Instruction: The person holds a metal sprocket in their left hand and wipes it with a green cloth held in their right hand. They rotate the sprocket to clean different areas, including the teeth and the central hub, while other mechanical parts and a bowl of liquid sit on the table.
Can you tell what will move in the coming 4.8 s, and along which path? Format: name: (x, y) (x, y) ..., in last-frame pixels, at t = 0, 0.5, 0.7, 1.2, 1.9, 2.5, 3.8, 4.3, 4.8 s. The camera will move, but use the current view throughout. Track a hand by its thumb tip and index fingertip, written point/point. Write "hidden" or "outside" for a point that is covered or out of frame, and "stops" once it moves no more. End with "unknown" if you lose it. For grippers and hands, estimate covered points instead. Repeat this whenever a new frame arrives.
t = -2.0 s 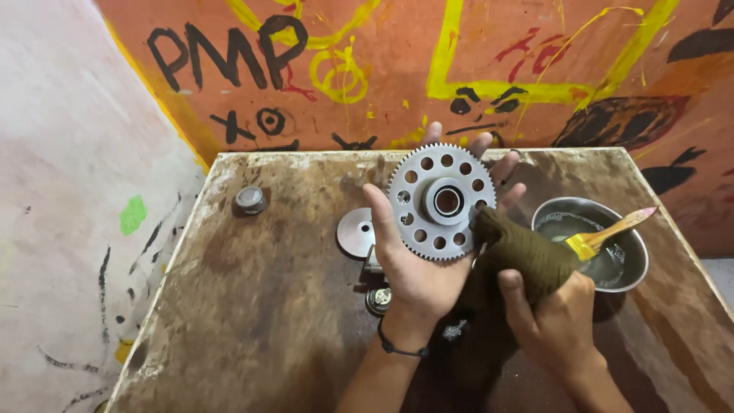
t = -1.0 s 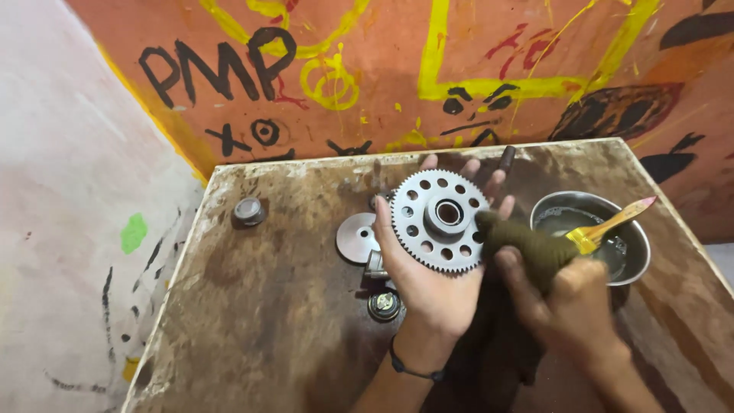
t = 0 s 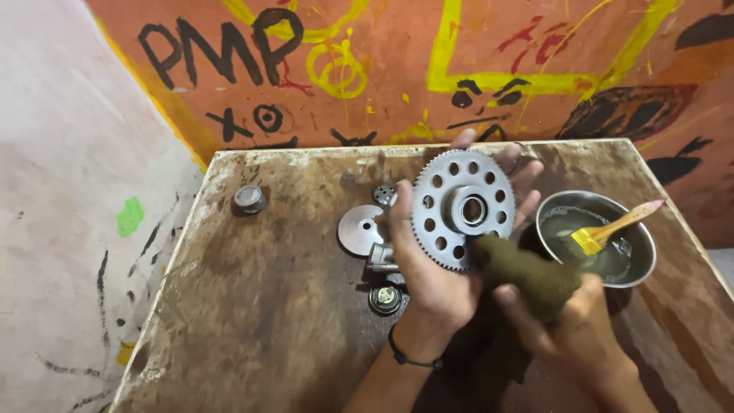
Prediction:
silver metal sprocket with holes: (463, 210) (469, 210) (486, 216) (496, 220) (468, 207) (477, 222) (482, 220) (496, 225) (506, 226)
dark green ribbed cloth: (516, 289) (527, 289) (523, 290) (526, 293) (486, 303) (536, 297) (546, 316) (548, 327) (534, 333)
left hand: (395, 182)/(468, 130) (406, 171)/(488, 154) (426, 172)/(508, 155) (434, 180)/(521, 157) (408, 173)/(486, 155) (405, 194)/(478, 154) (403, 194)/(479, 144) (421, 187)/(510, 155) (430, 185)/(519, 150)
right hand: (499, 286)/(497, 247) (510, 292)/(517, 258) (498, 297)/(501, 268) (509, 295)/(507, 265) (458, 320)/(481, 300) (489, 304)/(500, 263) (551, 291)/(549, 262) (567, 291)/(553, 243) (546, 209)/(560, 157)

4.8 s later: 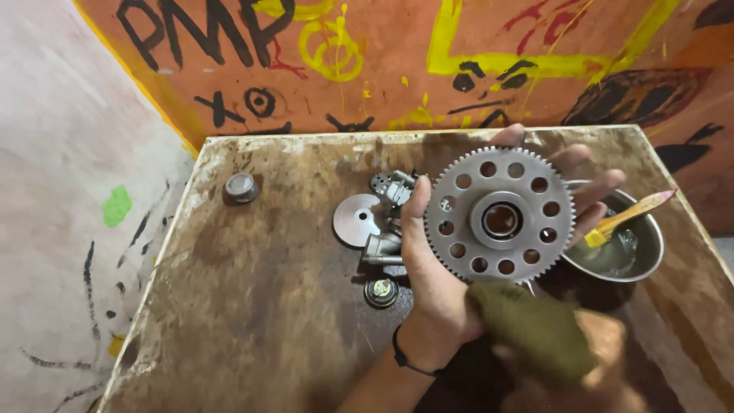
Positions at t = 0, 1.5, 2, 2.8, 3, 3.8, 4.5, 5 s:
silver metal sprocket with holes: (499, 216) (465, 204) (483, 213) (454, 214) (511, 197) (473, 191) (446, 199) (465, 210)
dark green ribbed cloth: (528, 327) (520, 252) (564, 200) (499, 190) (539, 169) (518, 209) (484, 293) (490, 308)
left hand: (418, 172)/(515, 132) (391, 177)/(476, 131) (430, 183)/(518, 131) (438, 183)/(486, 157) (481, 210)/(483, 134) (441, 183)/(474, 160) (373, 171)/(460, 119) (397, 176)/(486, 138)
right hand: (543, 197)/(559, 140) (503, 261)/(519, 242) (520, 233)/(524, 184) (482, 208)/(491, 165) (529, 188)/(510, 158) (528, 149)/(518, 146) (488, 291)/(487, 275) (500, 289)/(497, 276)

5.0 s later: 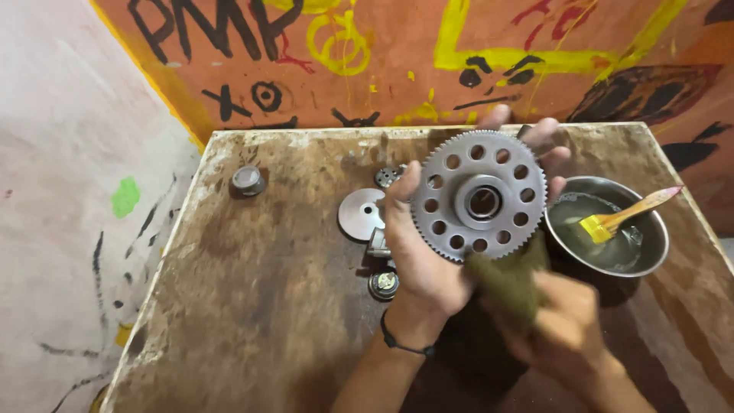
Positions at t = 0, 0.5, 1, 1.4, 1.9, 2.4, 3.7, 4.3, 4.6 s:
silver metal sprocket with holes: (478, 196) (478, 196) (488, 199) (496, 196) (491, 205) (496, 209) (505, 210) (493, 208) (487, 205)
dark green ribbed cloth: (499, 298) (516, 292) (508, 295) (539, 276) (530, 288) (538, 287) (520, 317) (520, 297) (524, 271)
left hand: (408, 160)/(501, 122) (404, 158)/(494, 121) (411, 163)/(513, 120) (421, 166)/(526, 130) (425, 167)/(522, 149) (437, 168)/(536, 145) (442, 165)/(539, 139) (443, 165)/(523, 156) (432, 168)/(502, 136)
right hand: (509, 279)/(507, 266) (525, 269)/(524, 244) (525, 291)/(511, 271) (541, 261)/(537, 237) (533, 273)/(532, 249) (543, 269)/(539, 247) (537, 289)/(532, 275) (519, 292)/(521, 260) (517, 271)/(542, 282)

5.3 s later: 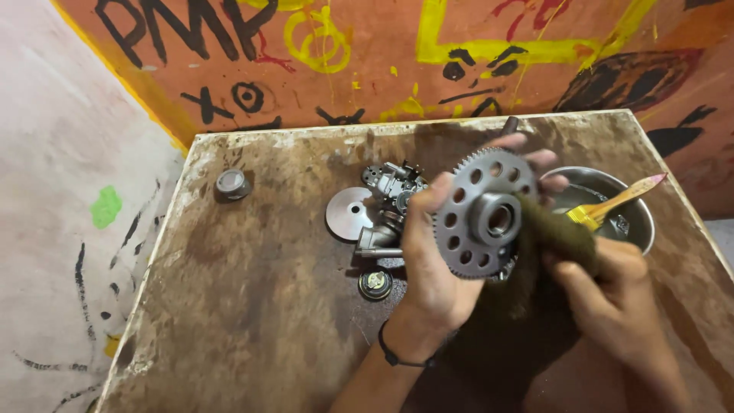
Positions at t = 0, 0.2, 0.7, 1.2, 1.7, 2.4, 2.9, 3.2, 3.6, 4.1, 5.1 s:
silver metal sprocket with holes: (486, 212) (494, 221) (475, 206) (484, 205) (481, 201) (477, 202) (475, 197) (465, 196) (456, 195) (465, 200) (494, 216)
dark green ribbed cloth: (528, 275) (537, 266) (494, 276) (505, 286) (523, 284) (512, 287) (508, 293) (482, 299) (504, 295) (507, 295) (507, 308)
left hand: (436, 174)/(510, 154) (463, 179)/(542, 157) (431, 170)/(494, 141) (444, 166)/(508, 151) (420, 168)/(496, 148) (419, 170)/(498, 147) (410, 179)/(487, 139) (396, 174)/(478, 139) (385, 172)/(465, 131) (390, 175)/(474, 137) (404, 173)/(510, 147)
right hand: (560, 266)/(547, 252) (575, 250)/(555, 238) (504, 290)/(485, 245) (515, 298)/(507, 262) (543, 284)/(531, 254) (529, 284)/(511, 247) (524, 302)/(511, 269) (500, 321)/(488, 290) (513, 314)/(503, 280) (508, 310)/(508, 290) (507, 321)/(501, 291)

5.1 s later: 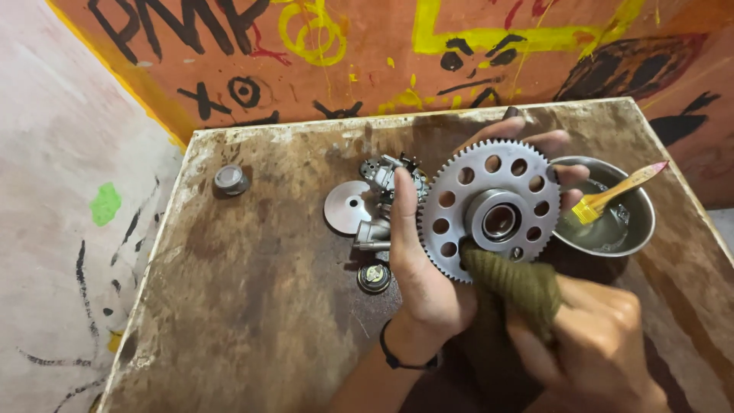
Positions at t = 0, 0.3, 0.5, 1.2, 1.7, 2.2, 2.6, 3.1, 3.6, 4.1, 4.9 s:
silver metal sprocket with holes: (490, 211) (482, 209) (475, 212) (477, 196) (442, 180) (418, 114) (427, 117) (429, 129) (434, 126) (435, 127) (460, 143)
dark green ribbed cloth: (505, 304) (490, 298) (498, 311) (519, 288) (485, 276) (484, 220) (474, 212) (472, 219) (474, 219) (495, 221) (512, 198)
left hand: (397, 167)/(507, 140) (389, 168)/(497, 136) (388, 183)/(480, 146) (386, 159)/(480, 112) (369, 155)/(433, 107) (361, 84)/(422, 42) (371, 80)/(437, 45) (372, 96)/(430, 56) (374, 96)/(438, 53) (371, 96)/(443, 51) (415, 106)/(492, 71)
right hand: (505, 317)/(498, 287) (493, 321)/(483, 278) (498, 335)/(484, 287) (530, 296)/(507, 255) (500, 263)/(484, 215) (485, 165)/(480, 131) (482, 169)/(481, 135) (471, 194)/(482, 182) (486, 205)/(498, 194) (510, 214)/(508, 201) (527, 189)/(525, 176)

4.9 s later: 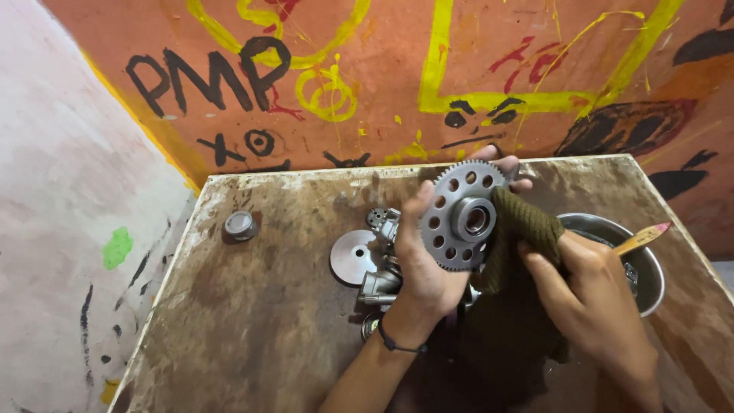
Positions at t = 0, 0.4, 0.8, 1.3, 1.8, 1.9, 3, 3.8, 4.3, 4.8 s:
silver metal sprocket with holes: (463, 216) (480, 227) (484, 222) (481, 216) (460, 218) (467, 222) (487, 203) (475, 197) (518, 208) (457, 221)
dark green ribbed cloth: (516, 264) (513, 265) (505, 268) (483, 272) (504, 296) (508, 308) (511, 303) (550, 247) (540, 280) (511, 244)
left hand: (420, 183)/(491, 152) (469, 192)/(526, 172) (452, 180)/(533, 169) (438, 184)/(511, 160) (388, 184)/(481, 154) (386, 190)/(480, 157) (454, 190)/(476, 185) (448, 183)/(470, 183) (488, 199)/(506, 204) (409, 195)/(454, 152)
right hand: (530, 256)/(527, 242) (538, 255)/(530, 234) (516, 267)/(510, 234) (480, 285)/(476, 250) (494, 299)/(489, 271) (504, 307)/(491, 276) (548, 225)/(534, 235) (637, 194)/(617, 179) (567, 199)/(555, 203) (516, 220)/(507, 204)

